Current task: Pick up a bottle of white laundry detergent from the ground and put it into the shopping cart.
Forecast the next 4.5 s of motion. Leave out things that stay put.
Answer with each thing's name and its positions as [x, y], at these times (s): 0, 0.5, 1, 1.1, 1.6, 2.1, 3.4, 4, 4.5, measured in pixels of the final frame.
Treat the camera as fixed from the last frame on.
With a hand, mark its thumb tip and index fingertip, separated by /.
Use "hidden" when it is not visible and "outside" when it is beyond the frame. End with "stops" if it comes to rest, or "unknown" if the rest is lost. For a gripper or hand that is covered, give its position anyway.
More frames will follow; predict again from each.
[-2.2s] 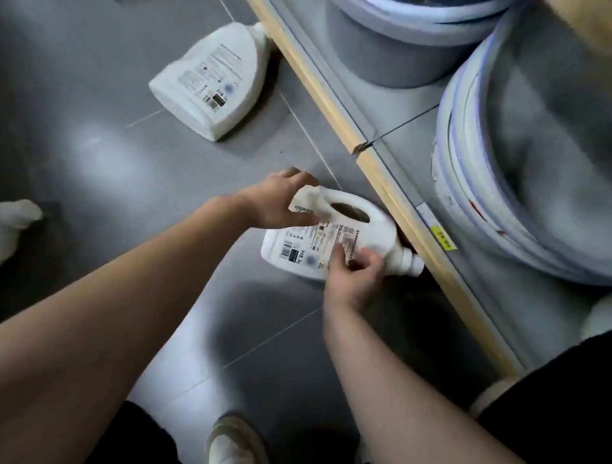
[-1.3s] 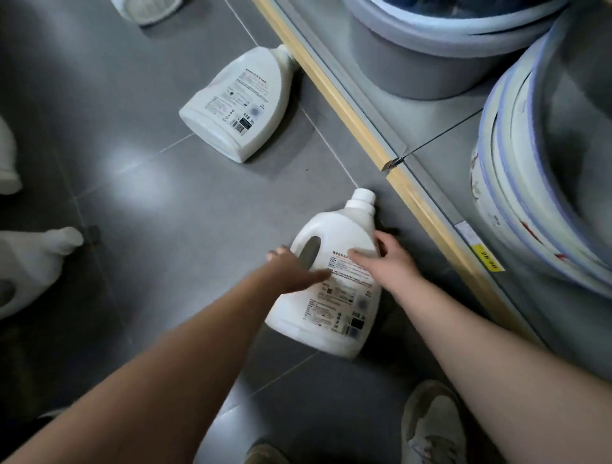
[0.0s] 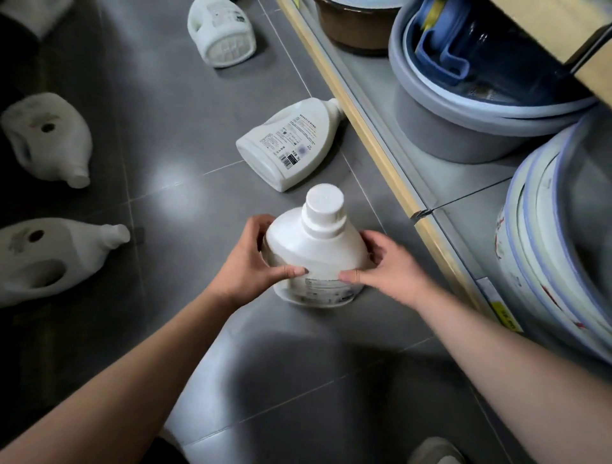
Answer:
left hand: [305, 272]/[278, 230] [297, 289]/[271, 229] unknown
right hand: [336, 279]/[353, 234] [327, 292]/[340, 228] unknown

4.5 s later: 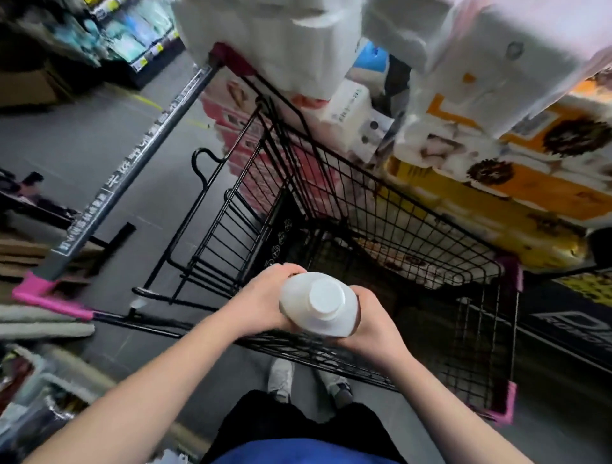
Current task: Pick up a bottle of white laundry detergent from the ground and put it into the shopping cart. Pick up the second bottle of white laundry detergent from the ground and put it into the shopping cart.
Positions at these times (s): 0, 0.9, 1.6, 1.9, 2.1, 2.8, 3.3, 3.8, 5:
white laundry detergent bottle: [319, 305] [306, 318] [318, 336] [318, 336] [318, 336] hidden hidden hidden hidden
left hand: [304, 331]/[310, 278] [286, 333]/[297, 295] [355, 229]/[361, 136] [481, 192]/[547, 6] outside unknown
right hand: [317, 340]/[336, 301] [310, 348]/[325, 311] [404, 251]/[437, 184] [577, 234]/outside outside unknown

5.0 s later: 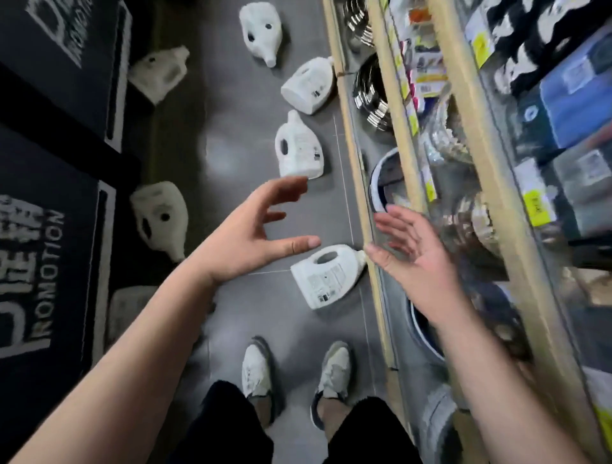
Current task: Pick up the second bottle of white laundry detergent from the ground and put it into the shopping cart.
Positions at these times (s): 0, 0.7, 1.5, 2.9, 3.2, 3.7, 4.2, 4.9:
white laundry detergent bottle: [327, 276] [326, 276] [314, 278] [305, 250] [303, 253] [301, 245] [268, 131] hidden
left hand: [320, 238]/[304, 182] [320, 275]/[320, 251] [310, 278]/[289, 269] [299, 264]/[292, 235] [297, 269]/[292, 243] [294, 269]/[282, 235] [141, 238]/outside unknown
right hand: [363, 249]/[385, 209] [338, 271]/[350, 275] [319, 264]/[336, 260] [309, 270]/[325, 243] [307, 274]/[322, 247] [307, 272]/[323, 239] [283, 282]/[378, 77] unknown

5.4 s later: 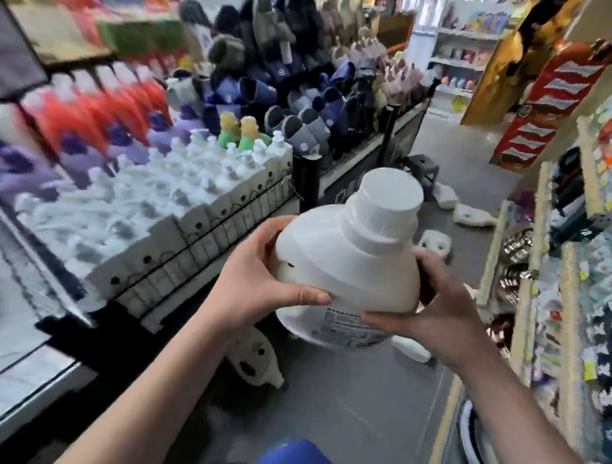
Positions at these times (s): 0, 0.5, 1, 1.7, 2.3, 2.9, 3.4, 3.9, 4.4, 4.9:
white laundry detergent bottle: [348, 268] outside hidden hidden hidden hidden hidden hidden hidden hidden
left hand: [332, 299]/[308, 221] outside unknown
right hand: [361, 327]/[384, 254] outside unknown

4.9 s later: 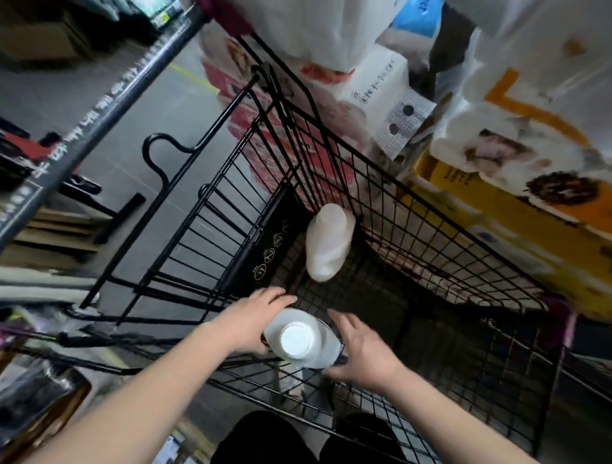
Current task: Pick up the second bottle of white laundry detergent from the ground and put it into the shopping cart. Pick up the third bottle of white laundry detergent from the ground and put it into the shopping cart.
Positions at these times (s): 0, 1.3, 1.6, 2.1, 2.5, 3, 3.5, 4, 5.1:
white laundry detergent bottle: [302, 340] [287, 312] [284, 310] [295, 345] [295, 345] hidden hidden hidden hidden
left hand: [266, 353]/[293, 292] [300, 335]/[258, 307] [297, 334]/[256, 307] [369, 271]/[356, 196] unknown
right hand: [323, 371]/[331, 307] [315, 305]/[276, 288] [297, 296]/[275, 279] [386, 285]/[404, 225] unknown

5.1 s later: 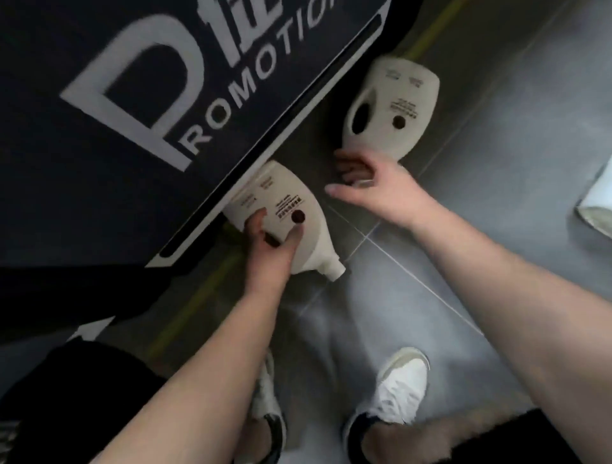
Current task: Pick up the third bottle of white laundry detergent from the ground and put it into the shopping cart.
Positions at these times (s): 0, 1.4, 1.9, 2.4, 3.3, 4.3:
white laundry detergent bottle: [282, 218] [328, 249] [334, 259] [344, 274] [330, 207] [403, 168]
left hand: [302, 228]/[266, 208] [327, 301]/[283, 250] [297, 278]/[297, 215] [321, 265]/[300, 272] [317, 237]/[305, 190] unknown
right hand: [325, 192]/[334, 156] [327, 225]/[339, 187] [338, 242]/[362, 222] [326, 247]/[345, 235] [351, 235]/[359, 185] unknown

